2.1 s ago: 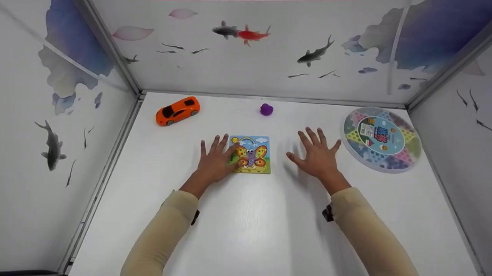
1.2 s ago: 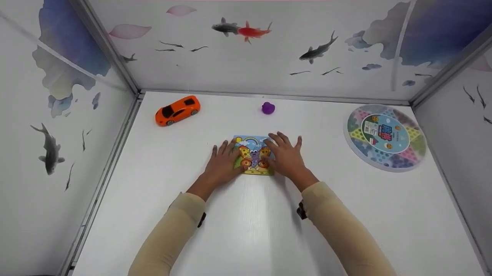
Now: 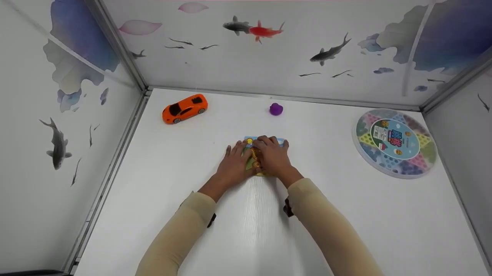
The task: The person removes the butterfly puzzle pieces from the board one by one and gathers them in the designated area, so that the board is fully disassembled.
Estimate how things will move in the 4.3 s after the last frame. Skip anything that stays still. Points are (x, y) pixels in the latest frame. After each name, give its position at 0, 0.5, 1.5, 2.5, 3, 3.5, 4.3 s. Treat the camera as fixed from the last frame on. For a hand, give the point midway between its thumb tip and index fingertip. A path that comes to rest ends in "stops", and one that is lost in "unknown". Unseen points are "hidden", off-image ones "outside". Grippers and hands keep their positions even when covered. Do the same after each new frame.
puzzle piece with yellow sun: (251, 143) (251, 143) (252, 143) (250, 142) (250, 141) (265, 141) (296, 147)
right hand: (258, 149) (256, 151) (255, 142) (254, 143) (253, 145) (265, 144) (300, 152)

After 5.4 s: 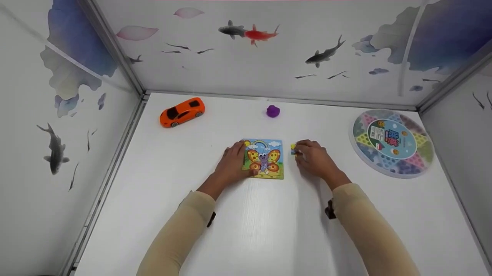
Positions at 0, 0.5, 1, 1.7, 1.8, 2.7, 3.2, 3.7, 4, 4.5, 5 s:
puzzle piece with rainbow: (263, 146) (263, 146) (263, 146) (263, 146) (263, 146) (260, 145) (259, 145) (259, 144) (260, 144) (268, 143) (287, 145)
right hand: (298, 154) (282, 153) (271, 151) (262, 148) (262, 148) (263, 148) (264, 148) (263, 148) (262, 147) (268, 145) (289, 147)

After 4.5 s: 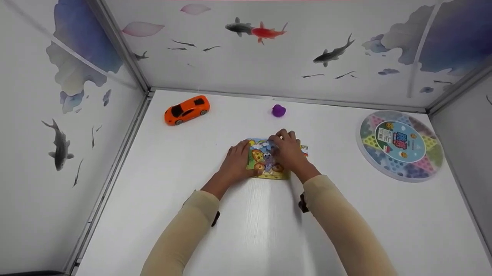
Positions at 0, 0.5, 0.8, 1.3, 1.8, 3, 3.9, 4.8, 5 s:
puzzle piece with rainbow: (273, 143) (293, 145) (306, 148) (317, 151) (315, 152) (312, 152) hidden (316, 151) (316, 151)
right hand: (273, 145) (295, 147) (307, 150) (319, 153) (317, 153) (315, 152) (292, 152) (284, 150) (283, 149)

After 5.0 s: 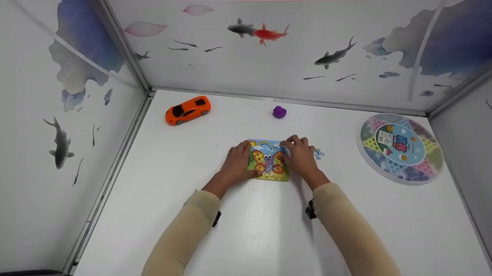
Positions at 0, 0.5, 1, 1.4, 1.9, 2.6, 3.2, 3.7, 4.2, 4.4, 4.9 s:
puzzle piece with white cloud: (279, 146) (279, 146) (280, 147) (280, 147) (279, 146) (279, 146) (287, 148) (308, 149) (327, 152) stops
right hand: (283, 150) (282, 150) (281, 149) (280, 149) (280, 149) (279, 150) (287, 151) (310, 153) (327, 155) (332, 158) (330, 161)

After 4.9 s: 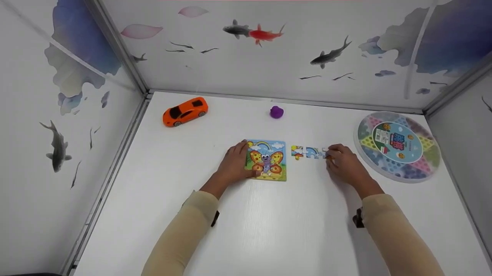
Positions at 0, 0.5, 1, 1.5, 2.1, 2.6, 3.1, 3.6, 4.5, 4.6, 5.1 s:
right hand: (328, 160) (326, 157) (298, 156) (269, 161) (256, 161) (253, 160) (253, 158) (254, 156) (253, 157) (255, 158) (261, 160)

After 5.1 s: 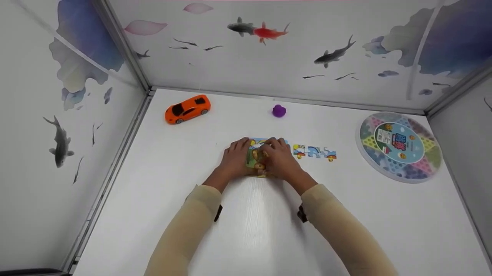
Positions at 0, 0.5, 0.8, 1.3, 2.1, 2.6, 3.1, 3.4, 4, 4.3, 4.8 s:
green and yellow puzzle piece: (259, 155) (280, 154) (293, 159) (301, 166) stops
right hand: (263, 158) (282, 158) (294, 161) (302, 169) (302, 170) (301, 171) (296, 168) (284, 165) (273, 161) (269, 159) (266, 159)

